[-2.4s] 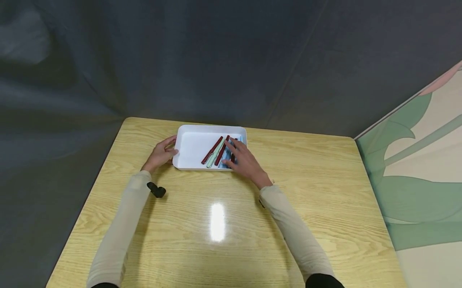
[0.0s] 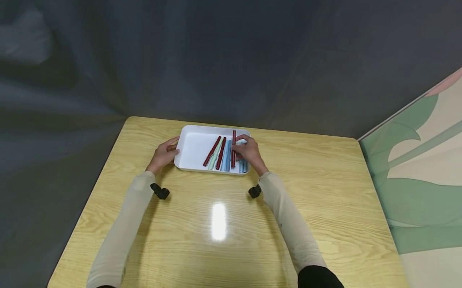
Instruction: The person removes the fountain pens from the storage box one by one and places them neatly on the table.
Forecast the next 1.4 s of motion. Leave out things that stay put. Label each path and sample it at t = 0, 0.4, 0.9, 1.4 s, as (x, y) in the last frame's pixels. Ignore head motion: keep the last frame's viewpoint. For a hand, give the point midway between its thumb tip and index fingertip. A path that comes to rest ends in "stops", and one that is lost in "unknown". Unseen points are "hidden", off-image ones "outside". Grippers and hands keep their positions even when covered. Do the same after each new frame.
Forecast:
dark red fountain pen: (234, 150) (236, 149) (245, 145) (255, 144)
right hand: (238, 144) (240, 143) (249, 139) (259, 139)

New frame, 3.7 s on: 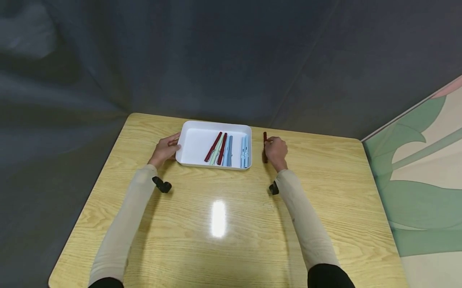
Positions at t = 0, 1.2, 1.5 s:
right hand: (272, 141) (273, 130) (267, 130)

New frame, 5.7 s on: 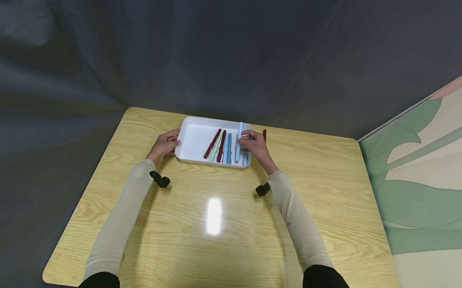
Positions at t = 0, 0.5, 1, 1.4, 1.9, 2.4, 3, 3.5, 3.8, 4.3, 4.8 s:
light blue fountain pen: (239, 142) (248, 140) (257, 141) (266, 142) (273, 143) (273, 144) stops
right hand: (245, 137) (254, 136) (263, 136) (273, 136) (279, 138) (279, 139) (277, 141) (277, 142) (278, 142) (286, 129) (275, 127)

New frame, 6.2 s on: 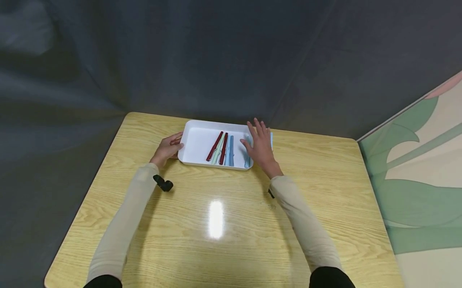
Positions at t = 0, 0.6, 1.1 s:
right hand: (250, 131) (242, 135) (236, 145)

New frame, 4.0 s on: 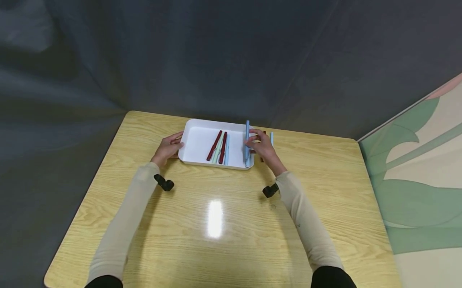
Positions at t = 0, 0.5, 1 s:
gray-blue fountain pen: (247, 141) (256, 138) (270, 137)
right hand: (252, 136) (261, 134) (274, 133)

